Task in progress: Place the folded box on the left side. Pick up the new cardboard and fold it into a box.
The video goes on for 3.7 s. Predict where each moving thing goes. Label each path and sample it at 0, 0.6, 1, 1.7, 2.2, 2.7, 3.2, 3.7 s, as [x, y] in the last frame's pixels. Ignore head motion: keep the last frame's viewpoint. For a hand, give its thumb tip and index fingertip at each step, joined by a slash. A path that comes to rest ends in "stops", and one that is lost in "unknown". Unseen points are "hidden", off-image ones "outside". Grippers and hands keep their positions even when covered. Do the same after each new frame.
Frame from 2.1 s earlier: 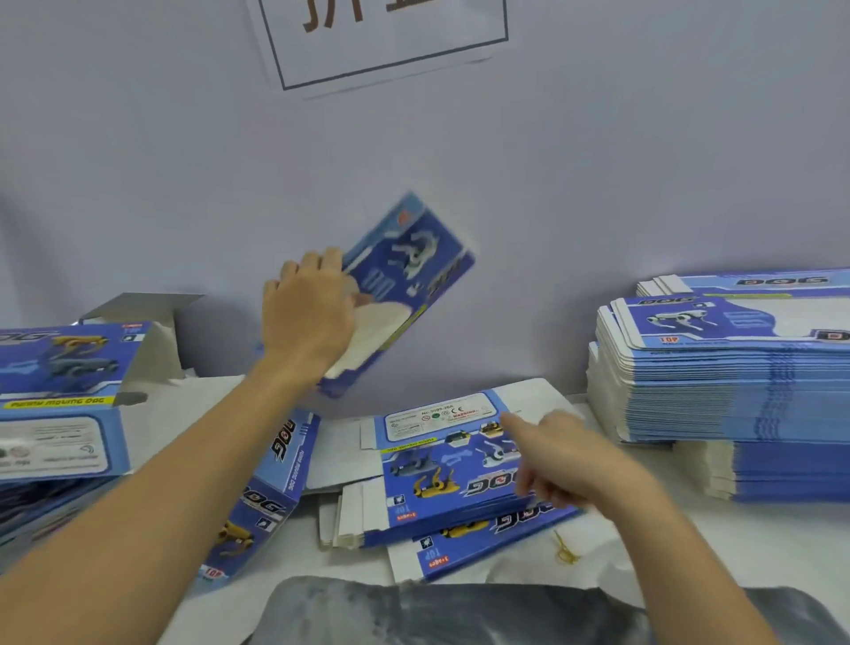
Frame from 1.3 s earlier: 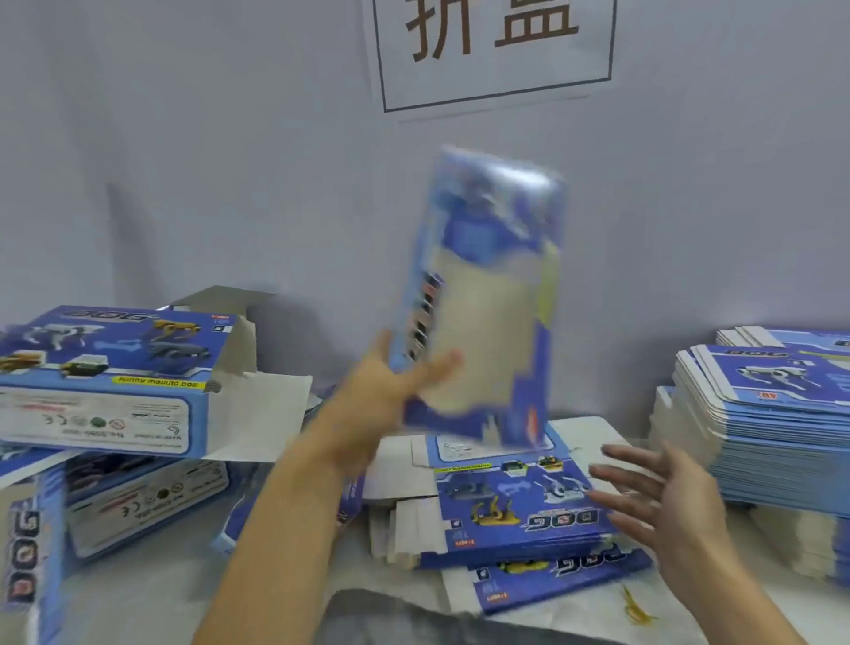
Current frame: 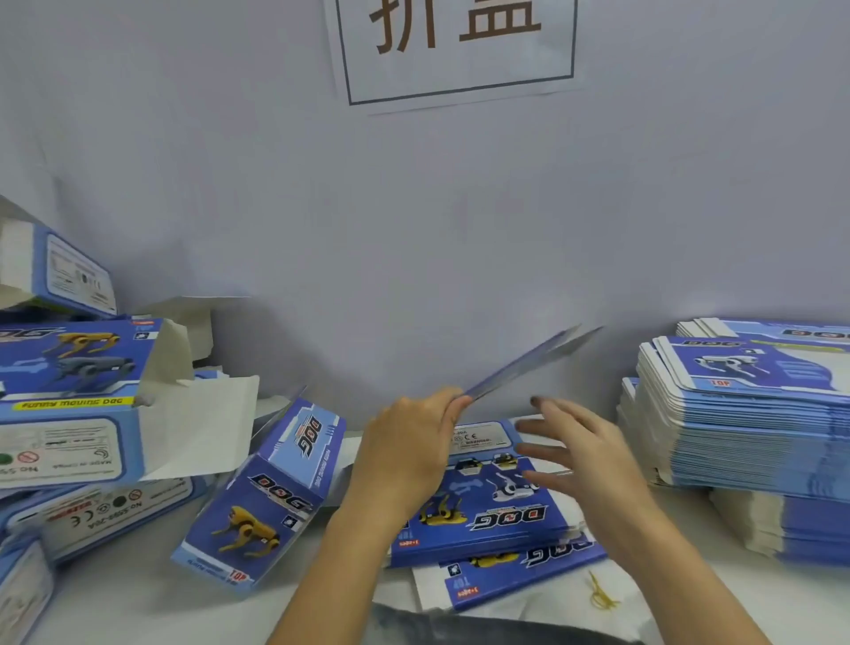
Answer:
blue robot dog toy box: [502, 376] [600, 397] [549, 370] [563, 409] [529, 426] [548, 441] stops
left hand: [466, 392]/[467, 397] [487, 368]/[450, 356] [501, 358]/[464, 333] [520, 412]/[519, 377] [511, 337]/[427, 256] [500, 303]/[476, 318] [446, 318]/[433, 245] [436, 315]/[463, 315]
right hand: [537, 403]/[523, 401] [641, 357]/[616, 342] [589, 331]/[611, 275] [580, 352]/[620, 267] [540, 371]/[605, 262] [571, 306]/[560, 309] [606, 311]/[584, 229] [635, 311]/[585, 316]

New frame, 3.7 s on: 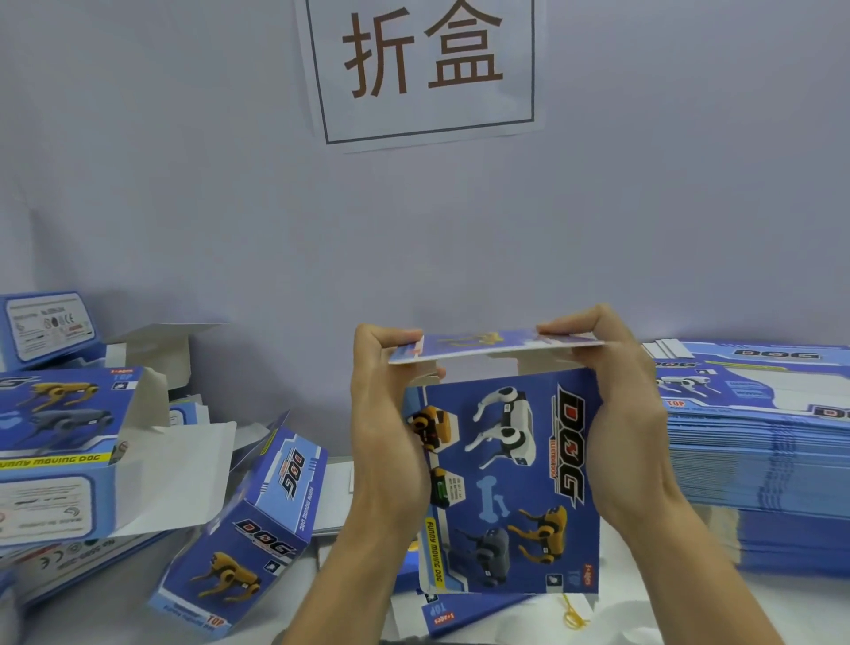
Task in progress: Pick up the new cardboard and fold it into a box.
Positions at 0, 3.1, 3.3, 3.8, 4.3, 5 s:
blue robot dog toy box: [502, 472] [550, 537] [543, 511] [504, 463] [514, 458] [509, 469]
left hand: [402, 352]/[429, 349] [408, 409]/[394, 393] [378, 378]/[351, 377] [462, 347]/[461, 323] [437, 308]/[443, 331] [402, 327]/[436, 329]
right hand: [581, 345]/[539, 350] [542, 389]/[499, 427] [539, 382]/[506, 361] [543, 357]/[526, 317] [579, 289]/[525, 331] [605, 302]/[550, 338]

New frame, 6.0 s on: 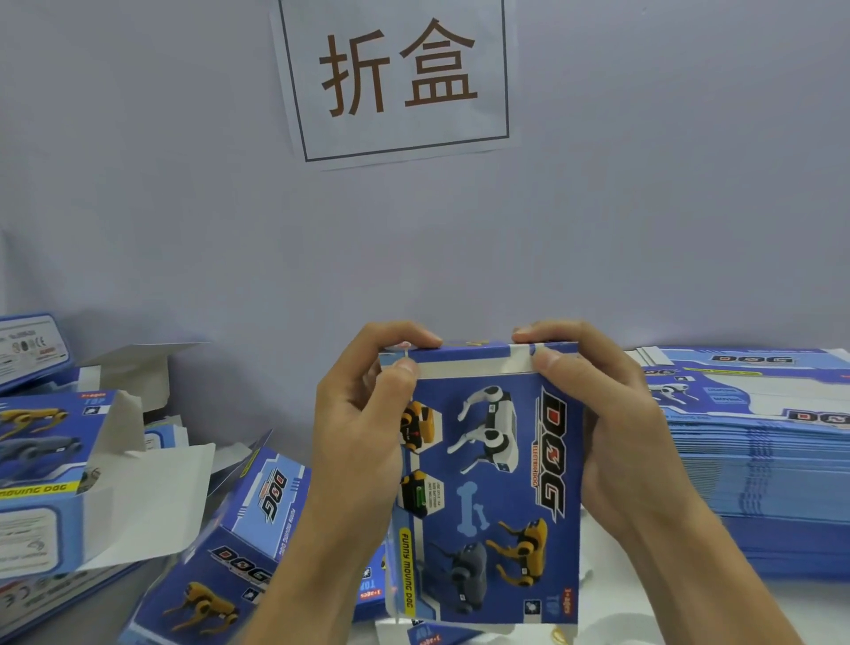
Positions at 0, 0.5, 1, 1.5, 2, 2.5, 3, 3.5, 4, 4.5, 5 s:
blue robot dog toy box: [483, 484] [480, 482] [476, 483] [472, 480] [348, 348] [470, 414] [467, 485] [458, 496] [464, 510] [460, 512] [440, 568]
left hand: [412, 361]/[436, 353] [406, 360]/[425, 371] [441, 366]/[434, 363] [453, 374]/[438, 343] [258, 373]/[256, 404] [410, 369]/[359, 339] [423, 379]/[374, 333] [412, 372]/[414, 392] [392, 390]/[387, 330] [345, 358]/[374, 339] [385, 398]/[392, 395]
right hand: [540, 356]/[529, 350] [541, 354]/[518, 361] [528, 333]/[502, 351] [512, 347]/[510, 333] [408, 440]/[421, 410] [504, 396]/[566, 308] [466, 416]/[501, 327] [523, 346]/[478, 372] [510, 390]/[483, 351] [483, 375]/[494, 332] [487, 398]/[453, 439]

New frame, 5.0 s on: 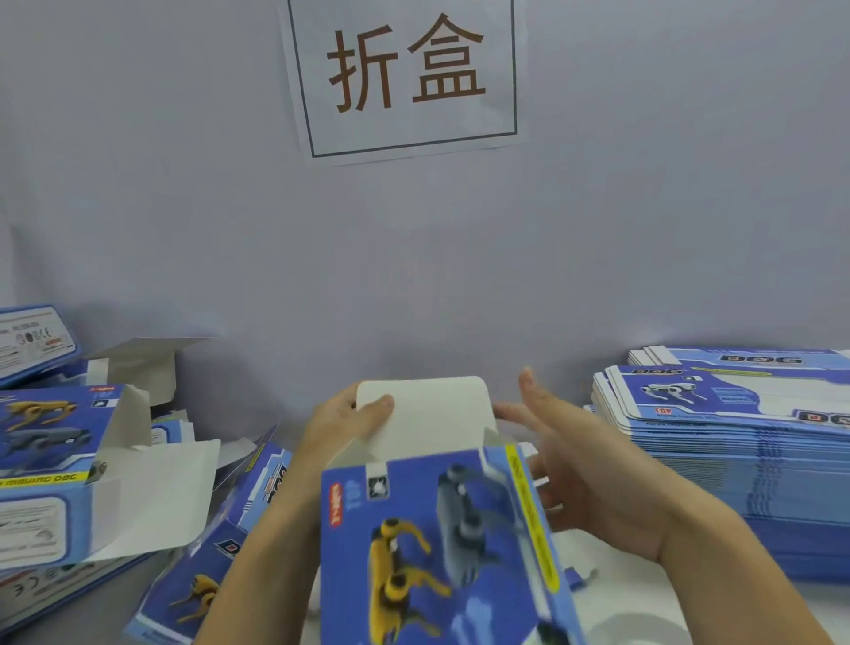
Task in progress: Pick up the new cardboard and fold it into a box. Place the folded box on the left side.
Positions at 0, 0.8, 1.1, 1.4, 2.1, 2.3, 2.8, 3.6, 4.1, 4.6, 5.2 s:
blue robot dog toy box: [445, 565] [454, 580] [454, 541] [479, 422] [266, 249] outside hidden hidden hidden hidden hidden
blue robot dog toy box: [384, 570] [384, 570] [384, 570] [384, 570] [384, 570] [384, 570] [431, 519] [433, 377] [513, 399] [486, 424] [496, 449]
left hand: [391, 394]/[398, 392] [423, 417]/[439, 412] [338, 381]/[346, 389] [421, 393]/[451, 390] [258, 316]/[295, 296] [288, 351]/[303, 328] [467, 587]/[460, 516] [414, 401]/[422, 385] [413, 369]/[388, 337] [461, 393]/[416, 352] [461, 406]/[457, 363]
right hand: [494, 395]/[459, 436] [505, 416]/[484, 401] [459, 459]/[461, 398] [546, 358]/[532, 348] [522, 471]/[499, 454] [516, 473]/[494, 461] [516, 482]/[493, 470] [489, 410]/[485, 398] [594, 371]/[567, 356] [570, 359]/[589, 297] [538, 359]/[528, 319]

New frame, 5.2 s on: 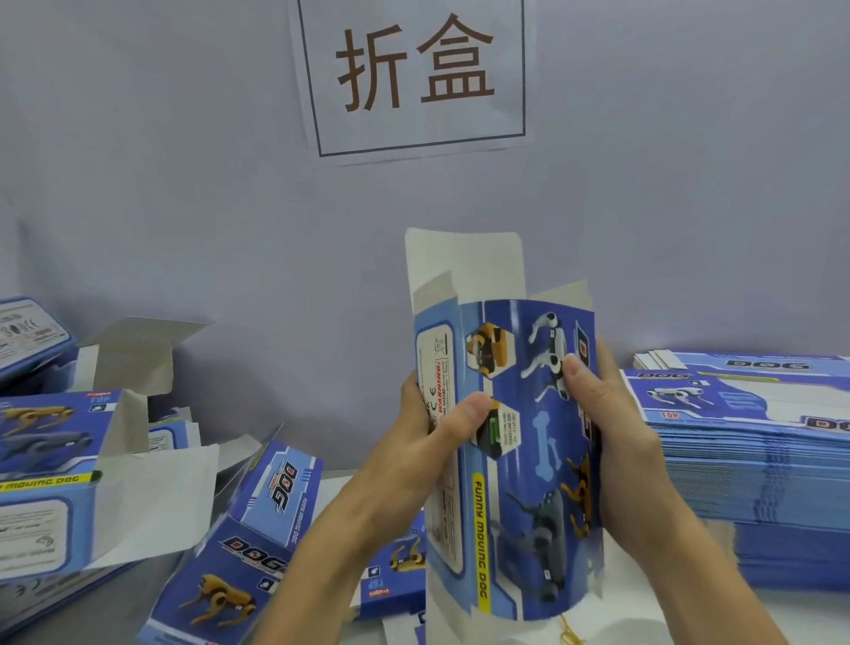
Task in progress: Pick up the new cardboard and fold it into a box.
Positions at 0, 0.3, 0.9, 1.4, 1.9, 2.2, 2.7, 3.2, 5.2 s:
blue robot dog toy box: [511, 452] [498, 437] [516, 445] [467, 466] [485, 493] [500, 509] [488, 496] [530, 475] [533, 589]
left hand: [472, 408]/[464, 365] [460, 393]/[428, 360] [510, 393]/[487, 392] [449, 360]/[401, 301] [392, 331]/[418, 376] [406, 360]/[401, 309] [360, 343]/[401, 365] [385, 316]/[400, 287] [454, 506]/[451, 478]
right hand: [547, 361]/[536, 321] [538, 382]/[543, 343] [547, 363]/[601, 287] [500, 389]/[556, 291] [558, 306]/[504, 354] [555, 351]/[530, 305] [580, 343]/[521, 371] [594, 340]/[603, 256] unknown

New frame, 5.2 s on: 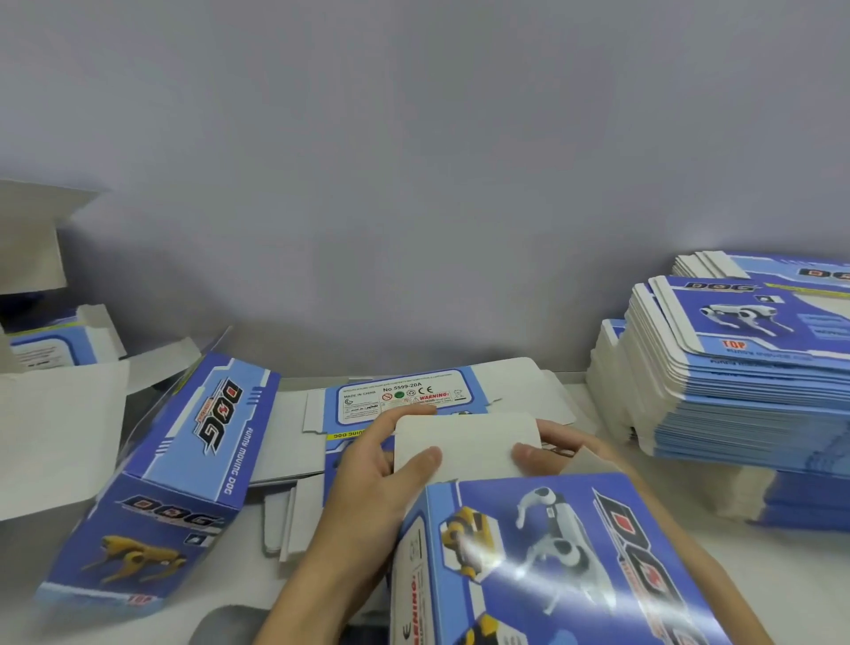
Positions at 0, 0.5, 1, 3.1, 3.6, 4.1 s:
blue robot dog toy box: [538, 572] [549, 580] [530, 530] hidden hidden [507, 370]
left hand: [438, 445]/[436, 411] [437, 444]/[442, 445] [361, 374]/[360, 374] unknown

